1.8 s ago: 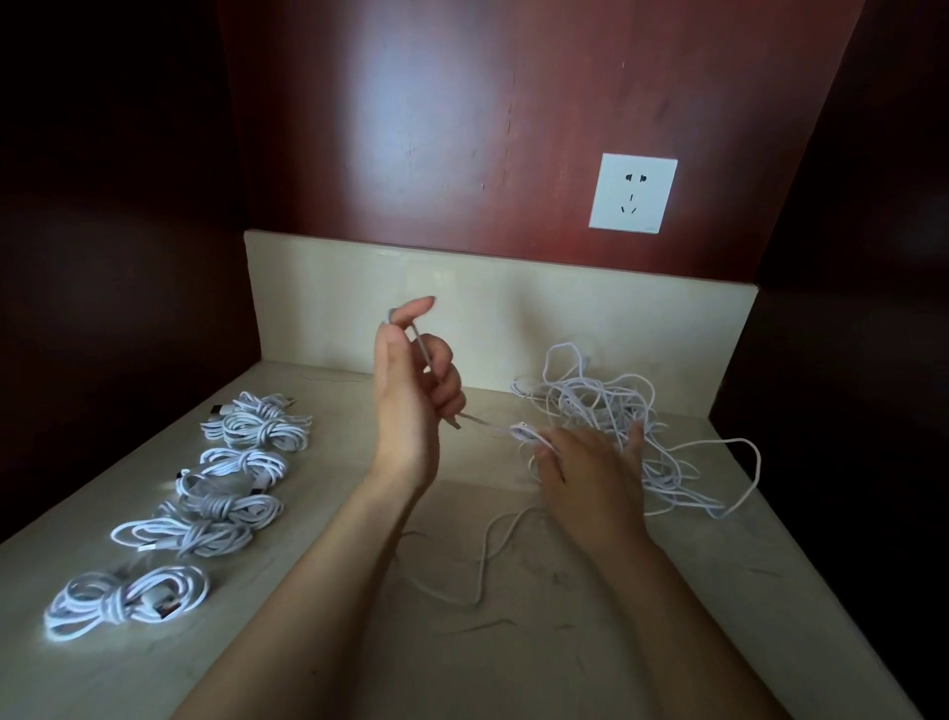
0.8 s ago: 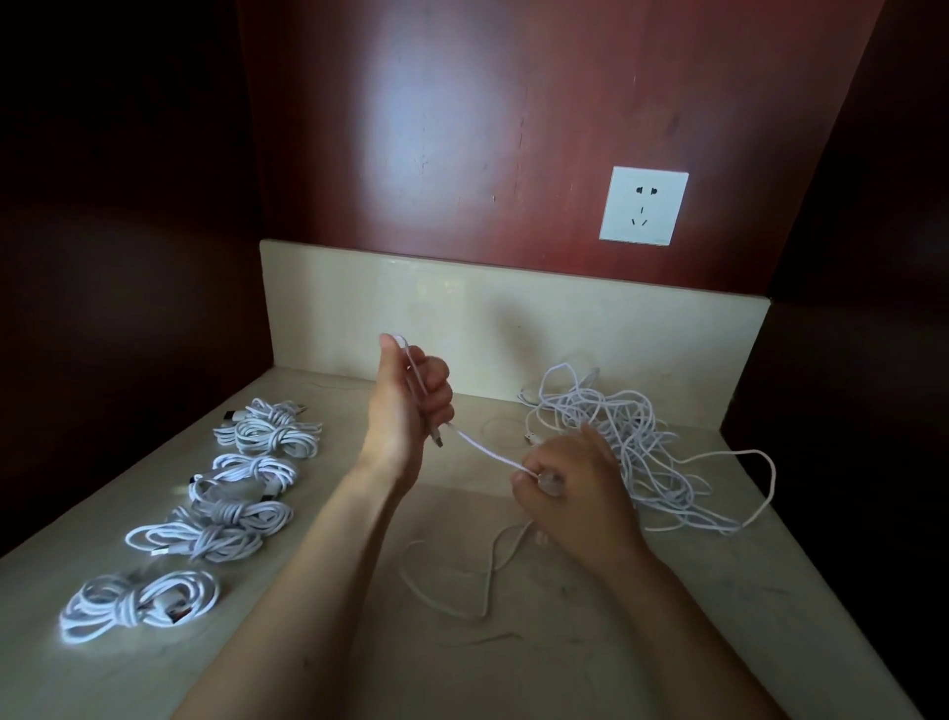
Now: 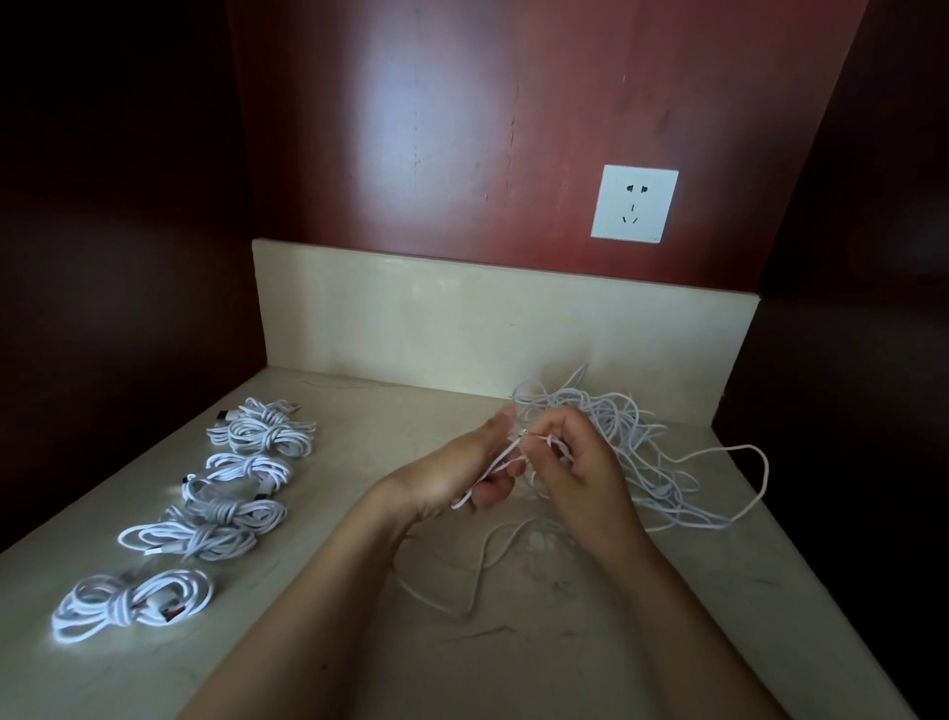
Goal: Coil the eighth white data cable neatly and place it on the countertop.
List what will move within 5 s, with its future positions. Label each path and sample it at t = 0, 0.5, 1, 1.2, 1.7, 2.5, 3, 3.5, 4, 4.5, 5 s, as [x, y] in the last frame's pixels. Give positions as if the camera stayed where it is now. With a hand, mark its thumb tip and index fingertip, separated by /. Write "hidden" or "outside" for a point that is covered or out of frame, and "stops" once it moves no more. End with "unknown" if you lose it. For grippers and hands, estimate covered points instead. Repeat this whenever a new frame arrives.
white data cable: [507, 456] [516, 424] [475, 391] [461, 392] [516, 417] [432, 395] [435, 430] [488, 459] [515, 465] [477, 397] [417, 428]
left hand: [523, 399]/[514, 472] [530, 409]/[528, 451] [446, 357]/[485, 385] [432, 355]/[474, 368] [515, 405]/[539, 408] [395, 342]/[429, 360] [432, 379]/[445, 385] [495, 419]/[493, 469] [531, 433]/[504, 475] [458, 368]/[493, 395] [383, 356]/[393, 382]
right hand: [524, 438]/[525, 444] [536, 428]/[533, 425] [518, 453]/[517, 451] [520, 467]/[517, 463] [514, 450]/[512, 435] [497, 485]/[499, 505] [488, 527]/[465, 528] [493, 465]/[490, 479] [543, 440]/[539, 435] [519, 441]/[502, 449] [487, 490]/[497, 514]

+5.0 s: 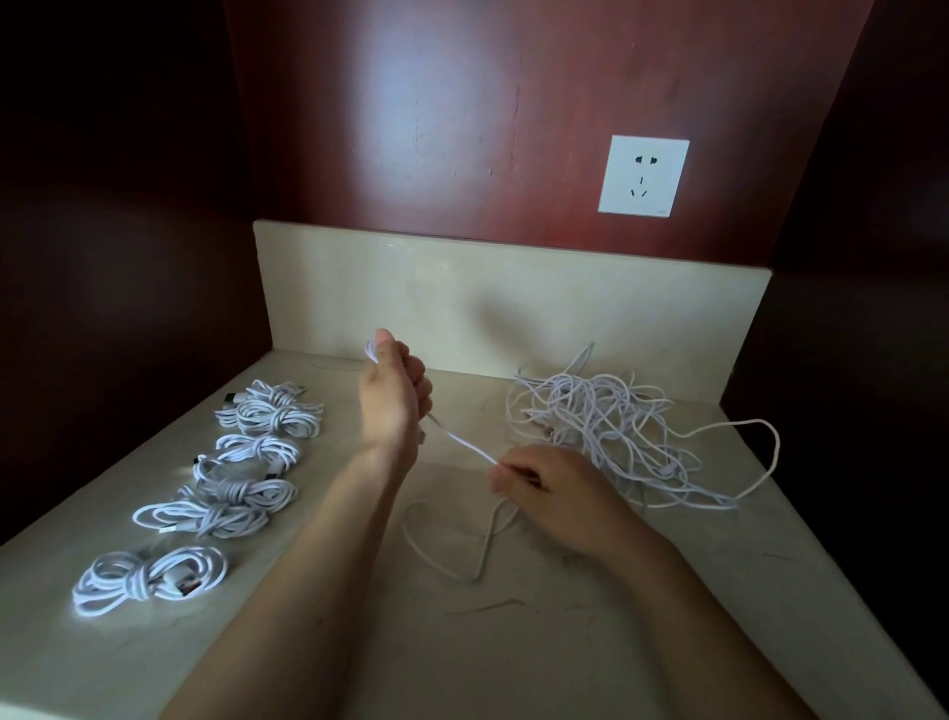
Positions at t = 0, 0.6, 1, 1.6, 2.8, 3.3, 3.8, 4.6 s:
white data cable: [424, 407] [503, 445] [513, 402] [454, 381] [500, 440] [514, 445] [487, 375] [449, 385]
left hand: [389, 335]/[399, 361] [526, 381]/[516, 455] [514, 377]/[519, 424] [431, 320]/[454, 361] [505, 367]/[516, 439] [560, 427]/[532, 470] [488, 348]/[521, 364] [424, 316]/[447, 349]
right hand: [495, 467]/[505, 491] [531, 416]/[540, 421] [551, 419]/[545, 420] [537, 450]/[528, 410] [537, 407]/[525, 410] [559, 408]/[545, 400] [543, 425]/[542, 398] [548, 447]/[521, 414]

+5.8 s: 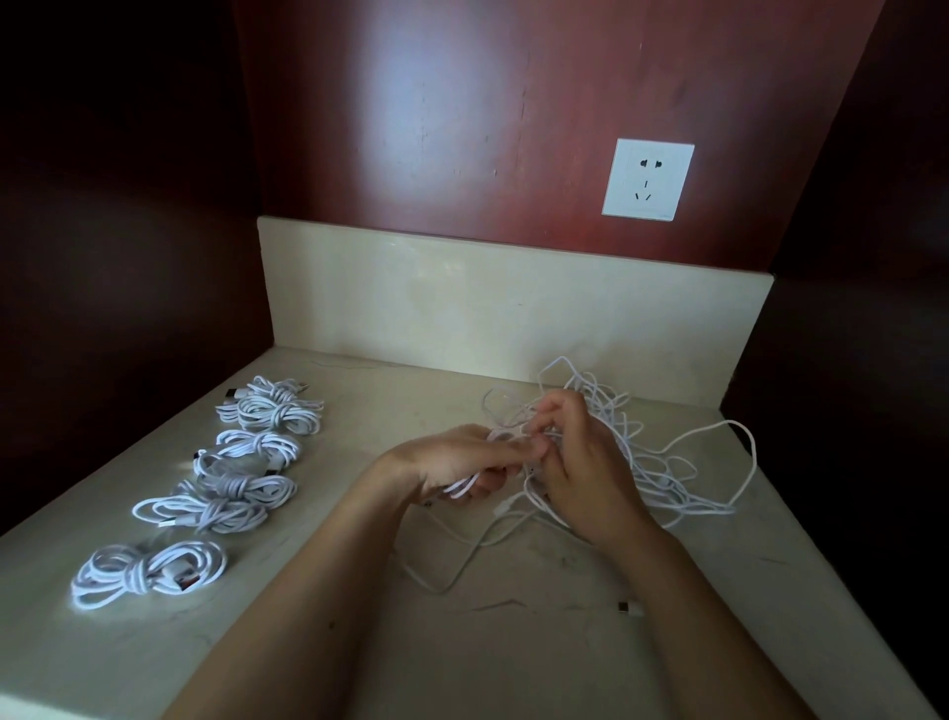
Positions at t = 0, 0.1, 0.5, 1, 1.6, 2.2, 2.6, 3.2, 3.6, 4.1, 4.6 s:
white data cable: [494, 451] [501, 444] [488, 373] [450, 361] [461, 366] [462, 376] [456, 376] [414, 380] [471, 422] [481, 407] [479, 420]
left hand: [545, 434]/[512, 468] [536, 433]/[519, 466] [510, 352]/[527, 375] [455, 327]/[481, 350] [463, 322]/[493, 354] [459, 323]/[483, 353] [452, 322]/[496, 337] [412, 332]/[428, 360] [490, 366]/[487, 415] [512, 373]/[505, 409] [516, 394]/[511, 419]
right hand: [539, 437]/[538, 412] [544, 435]/[537, 406] [574, 413]/[558, 398] [554, 440]/[579, 386] [520, 419]/[522, 438] [525, 422]/[526, 373] [501, 435]/[502, 456] [484, 478]/[499, 495] [543, 404]/[537, 423] [569, 392]/[551, 416] [587, 433]/[578, 466]

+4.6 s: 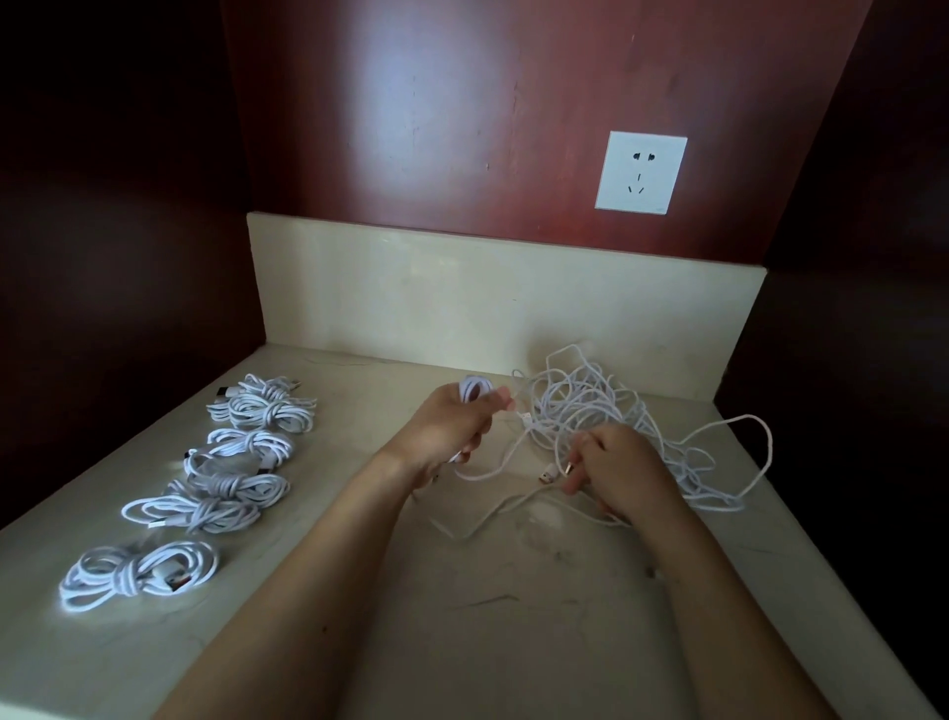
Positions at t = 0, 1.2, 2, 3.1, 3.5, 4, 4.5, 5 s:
white data cable: [473, 416] [508, 396] [525, 437] [550, 412] [522, 412] [525, 415] [502, 420] [517, 396]
left hand: [510, 389]/[505, 415] [543, 385]/[552, 384] [531, 476]/[572, 426] [564, 380]/[529, 398] [515, 367]/[496, 404] [526, 361]/[500, 400] [514, 380]/[488, 414] [505, 339]/[495, 390]
right hand: [581, 428]/[573, 461] [520, 411]/[548, 363] [530, 434]/[537, 444] [570, 372]/[568, 407] [545, 392]/[547, 403] [541, 406]/[526, 418] [506, 418]/[505, 438] [520, 409]/[502, 431]

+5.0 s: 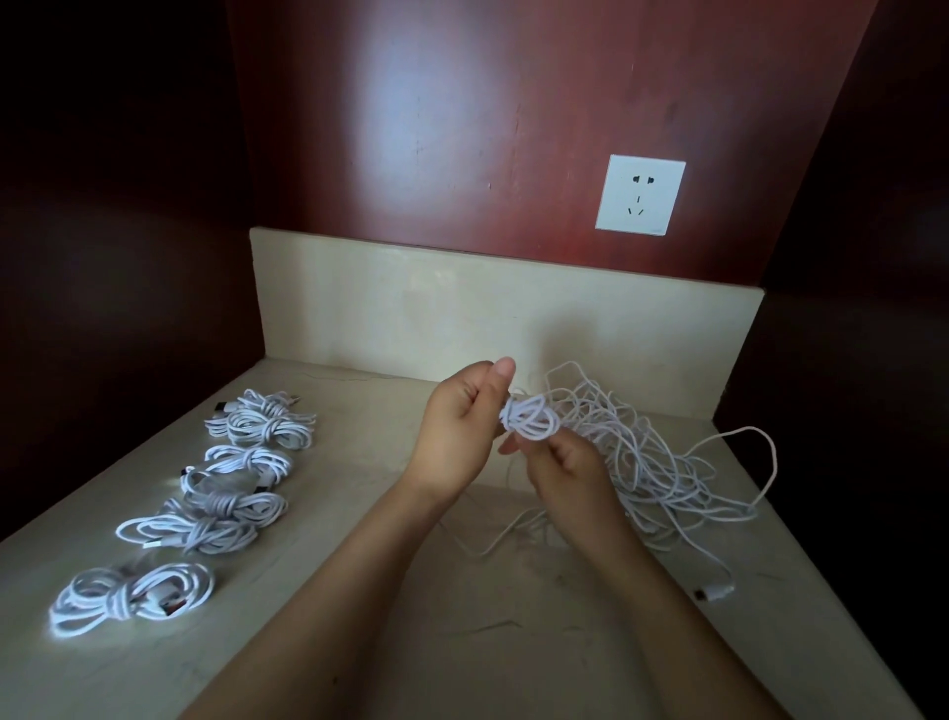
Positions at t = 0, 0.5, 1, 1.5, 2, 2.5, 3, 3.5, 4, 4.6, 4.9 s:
white data cable: [519, 416] [494, 441] [533, 449] [493, 430] [541, 449] [551, 439] [551, 439] [526, 408] [529, 437] [520, 409] [517, 428]
left hand: [507, 359]/[497, 410] [504, 397]/[483, 433] [528, 389]/[511, 435] [481, 383]/[478, 381] [533, 404]/[536, 402] [548, 413]/[531, 424] [532, 406]/[531, 420] [503, 384]/[506, 396] [513, 411]/[517, 418] [504, 382]/[502, 394] [509, 408]/[513, 416]
right hand: [521, 428]/[504, 451] [497, 454]/[508, 483] [540, 428]/[533, 430] [476, 474]/[501, 498] [551, 412]/[542, 432] [574, 405]/[562, 419] [570, 408]/[558, 423] [515, 434]/[491, 449] [556, 411]/[536, 424] [492, 457]/[486, 482] [530, 431]/[523, 448]

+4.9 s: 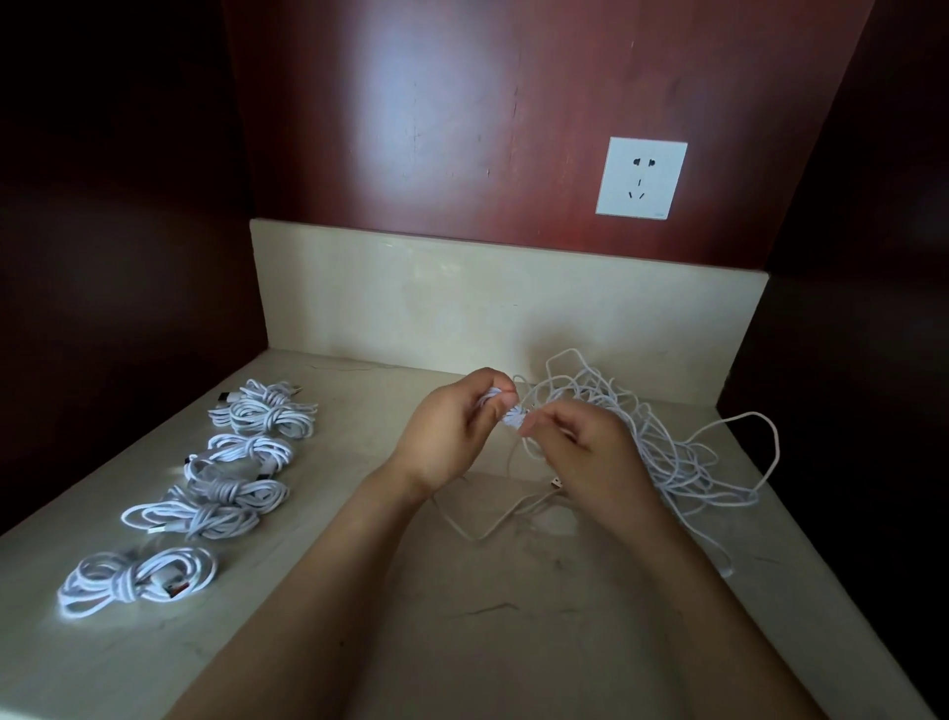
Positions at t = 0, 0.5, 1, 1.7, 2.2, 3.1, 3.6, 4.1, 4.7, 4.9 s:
white data cable: [515, 414] [534, 393] [543, 386] [531, 427] [516, 434] [507, 415] [515, 418] [524, 424] [539, 411] [541, 397]
left hand: [507, 395]/[511, 402] [510, 372]/[513, 388] [522, 379]/[518, 386] [541, 420]/[542, 414] [523, 422]/[528, 420] [510, 393]/[511, 390] [521, 407]/[530, 395] [528, 431]/[538, 419] [548, 420]/[556, 392] [544, 395]/[557, 374]
right hand: [528, 417]/[521, 434] [550, 407]/[537, 407] [564, 386]/[555, 424] [538, 412]/[553, 450] [531, 416]/[541, 439] [536, 411]/[523, 391] [525, 423]/[549, 403] [530, 436]/[528, 403] [550, 404]/[561, 417] [548, 393]/[553, 406]

